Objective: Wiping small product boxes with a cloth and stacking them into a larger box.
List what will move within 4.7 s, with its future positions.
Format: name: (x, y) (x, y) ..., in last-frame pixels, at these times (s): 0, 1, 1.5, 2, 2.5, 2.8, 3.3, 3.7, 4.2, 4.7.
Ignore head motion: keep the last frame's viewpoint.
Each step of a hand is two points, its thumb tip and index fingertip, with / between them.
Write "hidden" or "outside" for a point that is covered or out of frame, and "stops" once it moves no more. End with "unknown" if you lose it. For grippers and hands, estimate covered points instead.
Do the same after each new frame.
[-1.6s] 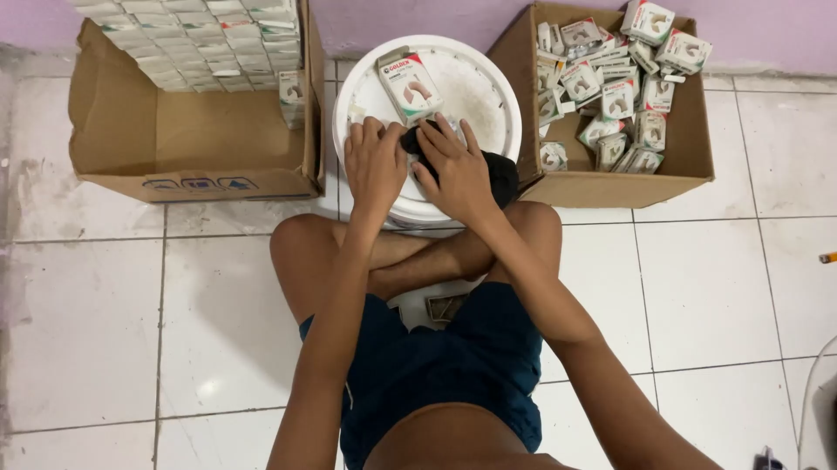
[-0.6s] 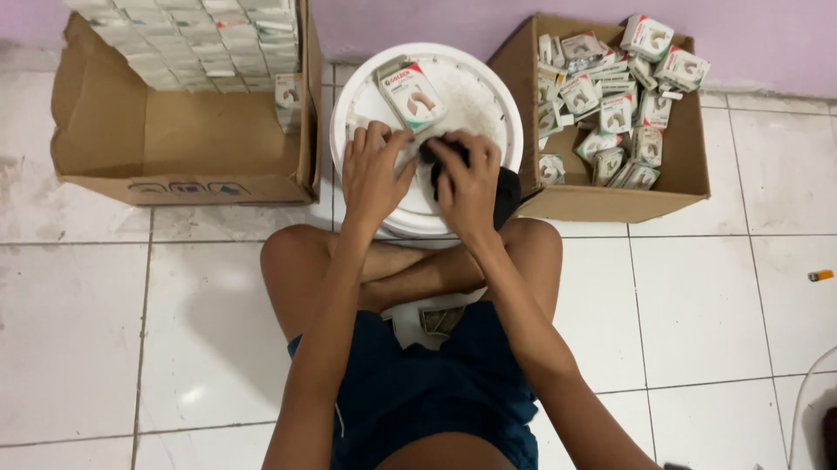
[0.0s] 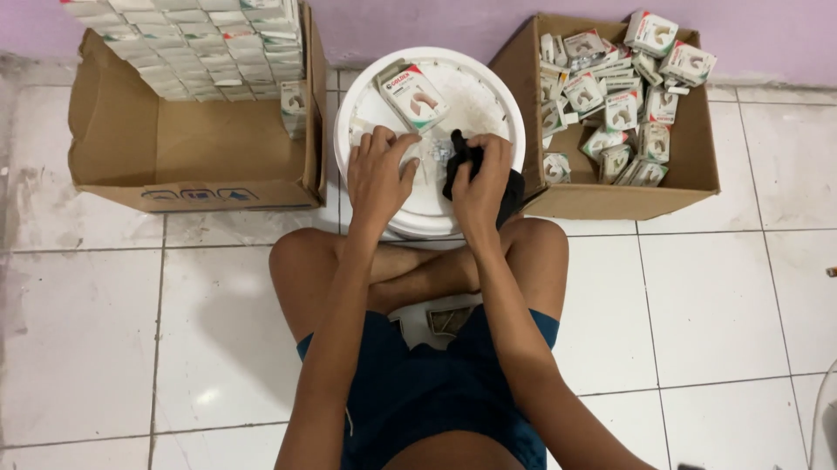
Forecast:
small clear plastic bag of pale blue pieces: (434, 149) hidden hidden hidden hidden (415, 161) (413, 163) (415, 156) (409, 158) (409, 160)
left hand: (413, 160)/(418, 143) (429, 170)/(420, 155) (426, 173)/(422, 160) (422, 173)/(417, 165) (423, 174)/(418, 163) (419, 175)/(416, 161) (416, 175)/(419, 155) (407, 156)/(418, 143) (410, 155)/(408, 145) (411, 157)/(412, 151)
right hand: (475, 164)/(469, 147) (451, 168)/(436, 139) (442, 164)/(429, 135) (440, 165)/(442, 134) (443, 168)/(443, 132) (448, 189)/(440, 156) (432, 184)/(424, 141) (428, 179)/(423, 142) (427, 184)/(423, 151) (425, 174)/(418, 143)

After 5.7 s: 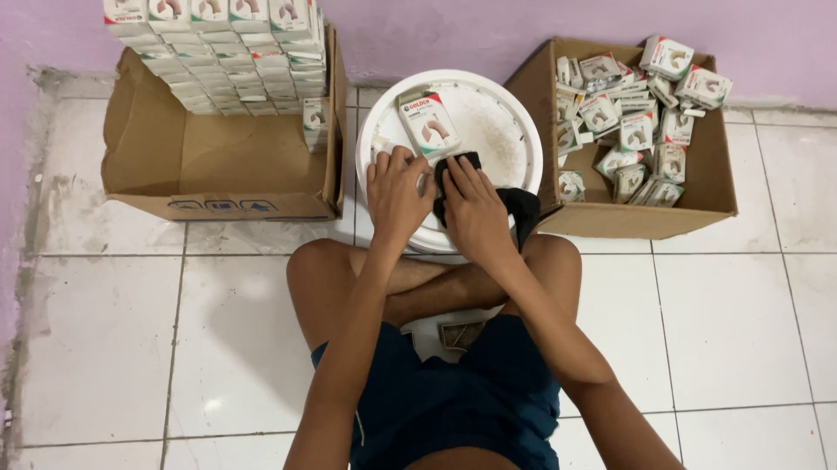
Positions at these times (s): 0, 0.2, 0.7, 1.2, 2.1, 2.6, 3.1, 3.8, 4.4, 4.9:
black cloth: (487, 193) (488, 191) (488, 192) (495, 198) (516, 155) (497, 176) (487, 187) (491, 193) (501, 197) (497, 198)
small clear plastic bag of pale blue pieces: (425, 181) (425, 180) (429, 175) (441, 177) (468, 156) (472, 168) (474, 159) (480, 170) stops
left hand: (429, 177)/(426, 177) (429, 177)/(426, 178) (431, 176)/(426, 175) (430, 178)/(426, 172) (453, 187)/(466, 186) (458, 202)/(458, 195) (452, 204)/(449, 202) (442, 204)/(448, 199) (433, 200)/(445, 186) (435, 197)/(442, 193)
right hand: (449, 201)/(443, 172) (445, 189)/(439, 159) (447, 202)/(448, 167) (459, 201)/(464, 169) (547, 152)/(533, 131) (503, 164)/(493, 141) (447, 191)/(446, 174) (441, 198)/(457, 189) (450, 198)/(447, 172) (443, 197)/(445, 175)

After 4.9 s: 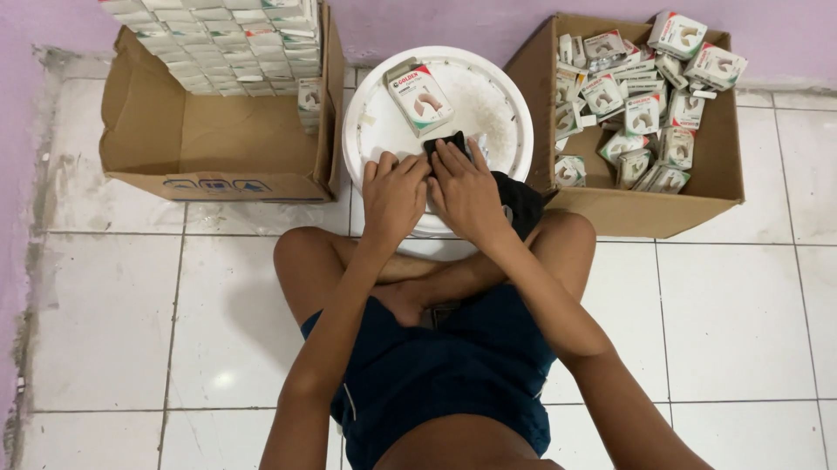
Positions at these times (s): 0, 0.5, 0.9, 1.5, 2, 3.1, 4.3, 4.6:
right hand: (428, 179)/(431, 156) (430, 186)/(434, 167) (430, 197)/(436, 176) (433, 179)/(433, 157) (434, 179)/(433, 157) (435, 187)/(435, 166) (436, 174)/(433, 155) (430, 179)/(434, 158)

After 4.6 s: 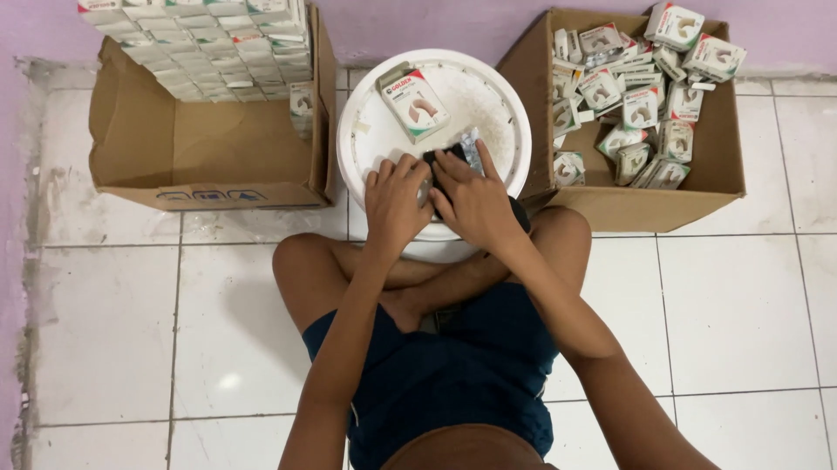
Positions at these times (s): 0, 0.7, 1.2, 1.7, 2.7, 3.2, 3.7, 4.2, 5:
black cloth: (468, 185) (468, 189) (475, 162) (476, 153) (476, 155) (474, 151) (471, 150) (475, 149) (465, 152)
small clear plastic bag of pale blue pieces: (468, 149) (465, 143) (461, 144) (450, 155) (457, 146) (457, 139) (452, 136) (456, 155) hidden
left hand: (431, 194)/(426, 184) (428, 196)/(426, 177) (444, 191)/(429, 179) (439, 185)/(443, 161) (448, 175)/(458, 149) (447, 175)/(458, 150) (445, 177)/(455, 154) (452, 169)/(457, 149) (451, 178)/(461, 149)
right hand: (428, 187)/(431, 165) (416, 206)/(440, 173) (462, 178)/(465, 150) (461, 166)/(480, 133) (467, 173)/(468, 143) (467, 162)/(467, 137) (456, 161)/(461, 135) (470, 164)/(477, 137) (460, 172)/(451, 149)

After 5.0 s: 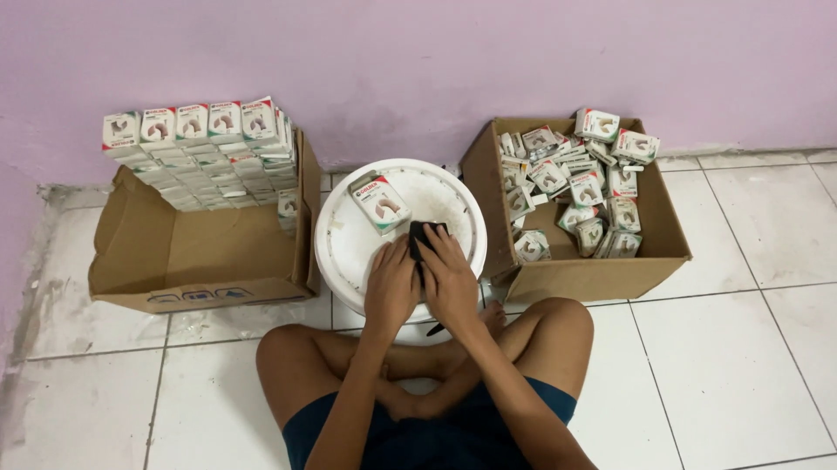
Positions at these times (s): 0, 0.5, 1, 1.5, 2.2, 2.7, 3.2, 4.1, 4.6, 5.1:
left hand: (416, 266)/(423, 239) (415, 267)/(419, 255) (419, 266)/(423, 232) (425, 264)/(428, 230) (419, 265)/(426, 231) (426, 263)/(427, 230) (425, 265)/(427, 229) (411, 271)/(412, 220) stops
right hand: (422, 260)/(412, 241) (422, 259)/(422, 235) (428, 255)/(433, 235) (428, 253)/(431, 239) (425, 254)/(430, 249) (426, 254)/(427, 248) (429, 253)/(426, 249) (409, 257)/(418, 232) (413, 253)/(419, 236) (413, 257)/(415, 243)

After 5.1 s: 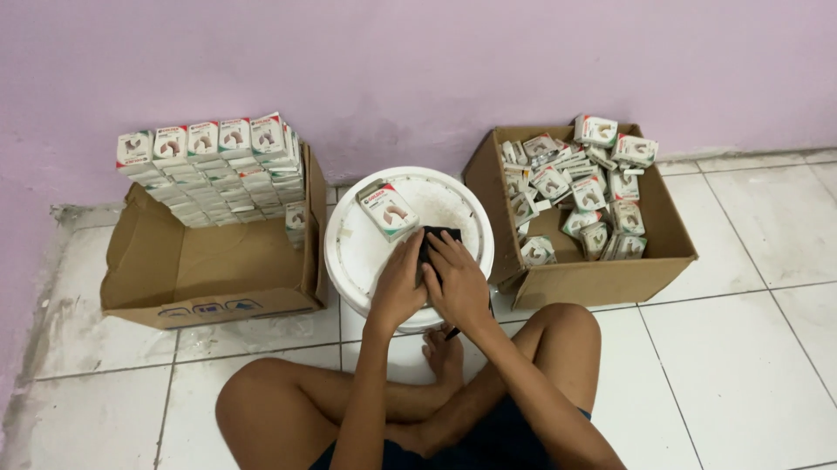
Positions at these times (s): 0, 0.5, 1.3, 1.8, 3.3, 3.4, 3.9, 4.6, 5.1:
left hand: (427, 277)/(423, 228) (426, 277)/(429, 234) (414, 278)/(420, 234) (420, 281)/(417, 229) (413, 267)/(411, 227) stops
right hand: (422, 263)/(423, 250) (420, 265)/(427, 251) (410, 259)/(422, 236) (425, 257)/(428, 251) (420, 257)/(422, 241) (420, 256)/(422, 241) (423, 251)/(426, 242) (440, 245)/(429, 247) (424, 247)/(429, 244)

